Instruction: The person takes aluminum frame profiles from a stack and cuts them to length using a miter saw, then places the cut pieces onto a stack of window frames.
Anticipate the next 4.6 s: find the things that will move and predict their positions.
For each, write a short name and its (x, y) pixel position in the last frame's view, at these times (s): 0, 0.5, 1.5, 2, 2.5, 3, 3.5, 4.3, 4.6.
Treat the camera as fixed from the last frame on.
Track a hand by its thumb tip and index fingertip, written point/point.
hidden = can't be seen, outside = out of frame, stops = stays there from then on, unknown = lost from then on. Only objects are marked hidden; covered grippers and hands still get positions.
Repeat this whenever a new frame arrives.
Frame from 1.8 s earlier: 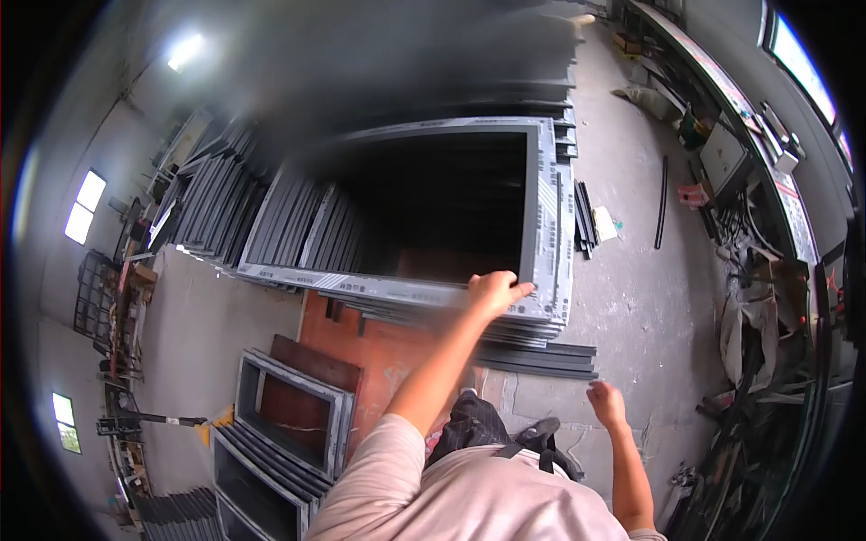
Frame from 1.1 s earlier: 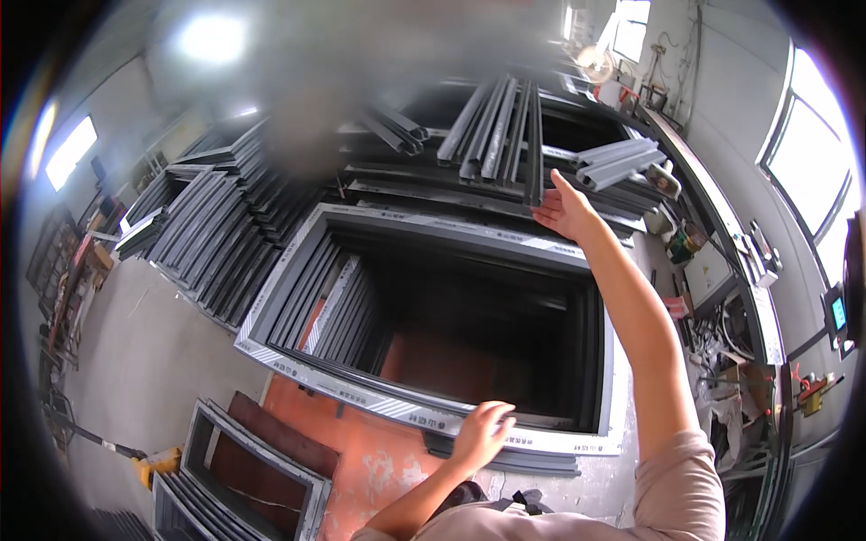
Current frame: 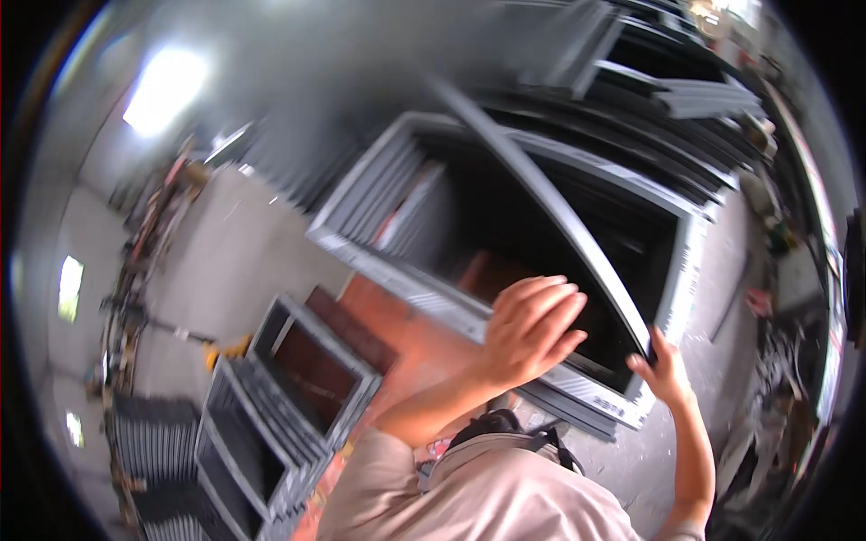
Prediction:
long dark gray aluminum profile strip: (558, 206) (459, 305) (519, 313) (533, 328) (544, 323) (582, 353) (768, 506) hidden hidden
left hand: (579, 332)/(581, 295) (502, 330)/(484, 307) (467, 291)/(458, 293) (450, 285)/(445, 295) (451, 285)/(447, 296) (476, 276)/(472, 282) (705, 442)/(720, 415) (810, 373)/(818, 367) (827, 366)/(834, 363)
right hand: (624, 362)/(641, 330) (594, 383)/(602, 359) (554, 359)/(570, 351) (544, 362)/(562, 342) (551, 364)/(563, 343) (585, 377)/(600, 367) (723, 518)/(737, 516) unknown

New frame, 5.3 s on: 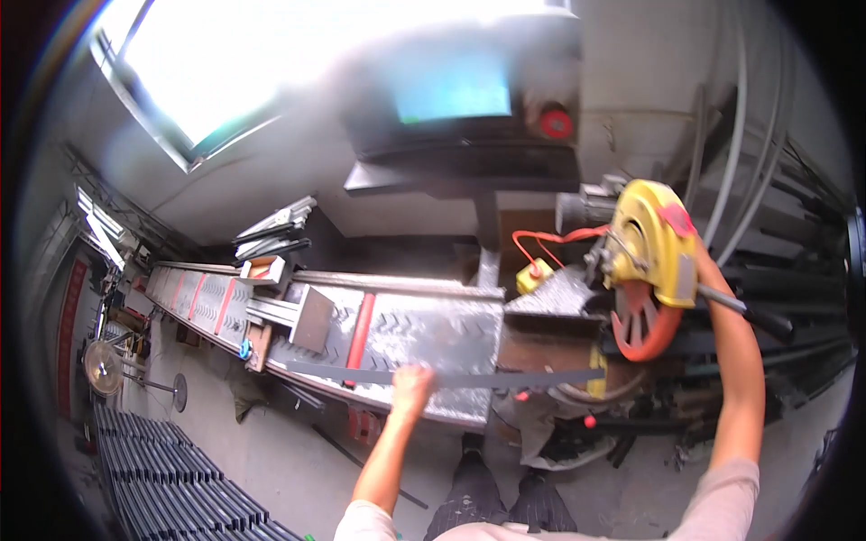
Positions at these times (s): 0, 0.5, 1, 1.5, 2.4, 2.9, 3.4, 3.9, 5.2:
long dark gray aluminum profile strip: (440, 380) (447, 337) (459, 320) (464, 322) (487, 324) (497, 315) (497, 315) (494, 322) (483, 318)
yellow miter saw head with lever handle: (652, 250) (652, 250) (652, 250) (652, 250) (652, 298) (651, 280) (655, 274) (648, 323) (641, 250)
left hand: (428, 387)/(427, 380) (456, 353)/(453, 344) (459, 338)/(455, 329) (505, 339)/(492, 328) (502, 334)/(491, 318) (600, 361)/(597, 344) (605, 362)/(605, 346) (503, 336)/(491, 314) (506, 335)/(492, 321)
right hand: (653, 222)/(644, 230) (683, 246)/(674, 253) (686, 235)/(678, 238) (793, 274)/(785, 267) (697, 420)/(719, 403) (725, 385)/(740, 359) (746, 384)/(757, 350) (656, 464)/(677, 439) (764, 311)/(744, 281)

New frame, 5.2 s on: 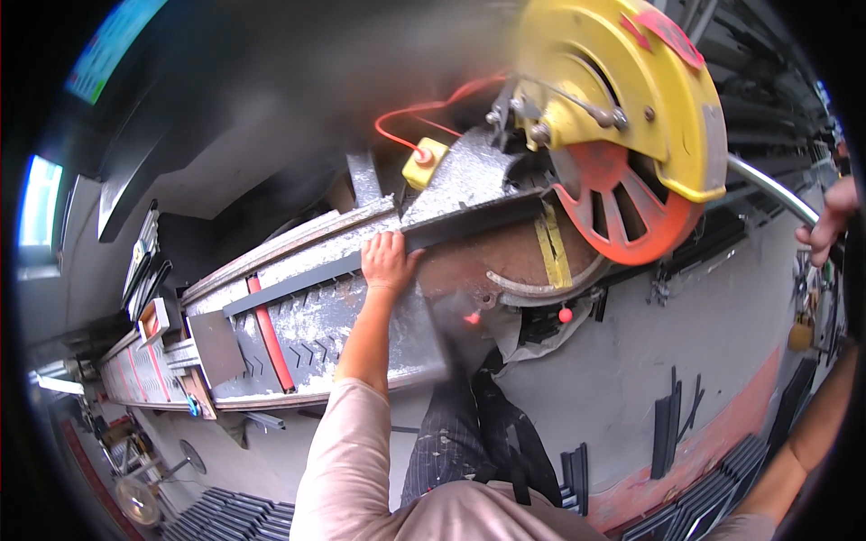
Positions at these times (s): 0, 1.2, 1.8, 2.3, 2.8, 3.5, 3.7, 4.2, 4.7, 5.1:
long dark gray aluminum profile strip: (379, 254) (373, 251) (362, 266) (380, 258) (394, 255) stops
yellow miter saw head with lever handle: (626, 101) (609, 89) (609, 89) (626, 173) (634, 216) (630, 232) (630, 233) (626, 232) (621, 229) (641, 227)

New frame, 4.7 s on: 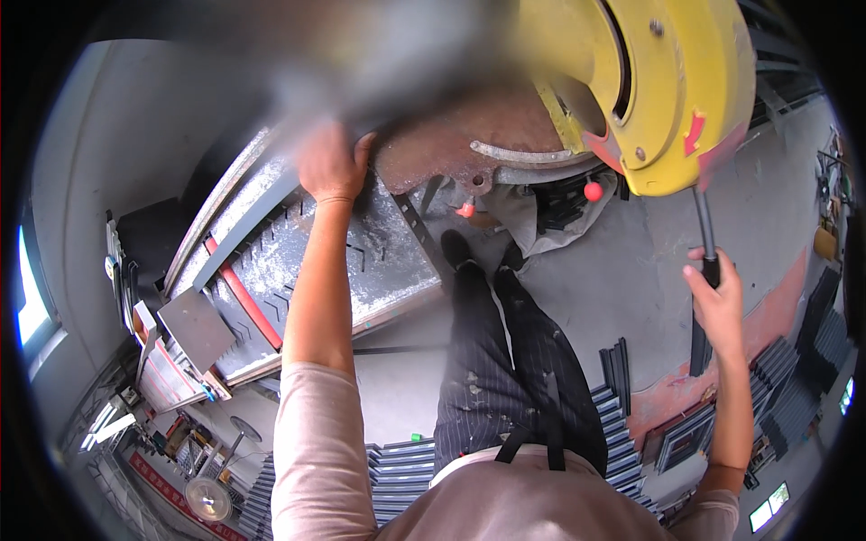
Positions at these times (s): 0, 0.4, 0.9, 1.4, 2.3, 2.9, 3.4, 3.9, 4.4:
long dark gray aluminum profile strip: (327, 158) (327, 159) (327, 159) (328, 156) (326, 159) (321, 166) (339, 148) (505, 227) (644, 471)
yellow miter saw head with lever handle: (641, 74) (674, 65) (666, 69) (661, 75) (646, 78) (638, 18) hidden hidden hidden
left hand: (369, 132)/(337, 132) (369, 133)/(337, 133) (369, 134)/(337, 134) (368, 134)/(336, 132) (366, 138)/(336, 124) (368, 142)/(337, 139) (369, 131)/(340, 124) (515, 249)/(499, 227) (619, 471)/(627, 451)
right hand: (688, 269)/(693, 259) (740, 293)/(743, 274) (724, 286)/(728, 271) (718, 284)/(721, 271) (688, 267)/(692, 262) (838, 321)/(839, 255) unknown

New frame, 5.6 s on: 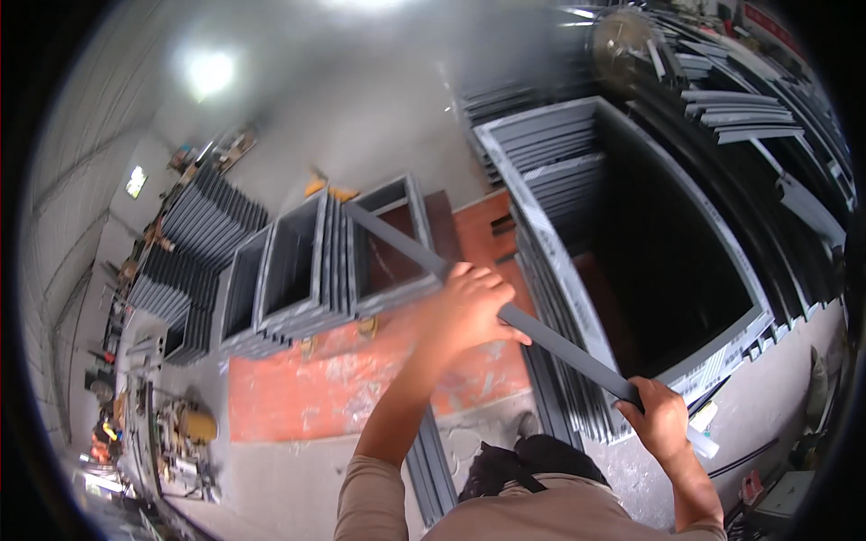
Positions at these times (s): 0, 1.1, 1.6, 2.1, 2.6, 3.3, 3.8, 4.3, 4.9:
long dark gray aluminum profile strip: (498, 308) (550, 221) (584, 249) (574, 257) (574, 255) (568, 263) stops
left hand: (515, 336)/(502, 308) (564, 225)/(553, 217) (559, 207)/(556, 202) (556, 205)/(547, 205) (557, 213)/(554, 217) (556, 213)/(549, 216) (553, 213)/(548, 215) (548, 208)/(544, 215) (549, 206)/(544, 213)
right hand: (618, 409)/(634, 389) (602, 304)/(611, 303) (599, 280)/(610, 292) (587, 289)/(596, 304) (582, 290)/(588, 307) (595, 332)/(592, 345) (596, 336)/(598, 360) (591, 348)/(596, 366) (586, 356)/(592, 363)

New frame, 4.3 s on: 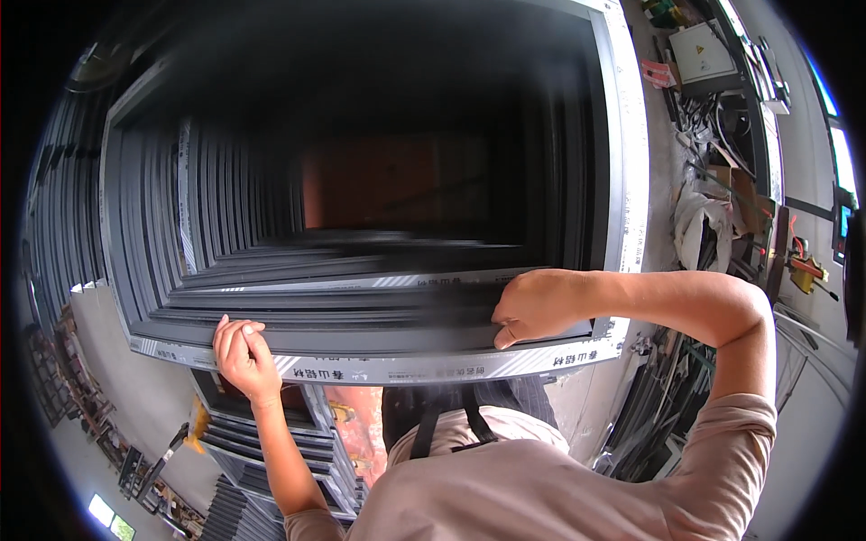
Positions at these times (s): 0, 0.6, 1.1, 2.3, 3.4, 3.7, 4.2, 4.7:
long dark gray aluminum profile strip: (359, 338) (357, 337) (371, 330) (385, 339) (383, 334) (373, 334) (344, 341) (250, 332)
left hand: (246, 328)/(256, 330) (243, 327)/(253, 331) (244, 325)/(253, 327) (352, 332)/(346, 335) (330, 333)/(337, 332) (336, 331)/(336, 332) (370, 347)/(366, 334) (390, 334)/(382, 328)
right hand: (498, 346)/(516, 326) (505, 353)/(506, 325) (537, 344)/(523, 313) (542, 351)/(557, 327) (550, 350)/(548, 328) (556, 350)/(546, 320) (561, 336)/(561, 314) (254, 298)/(254, 283)

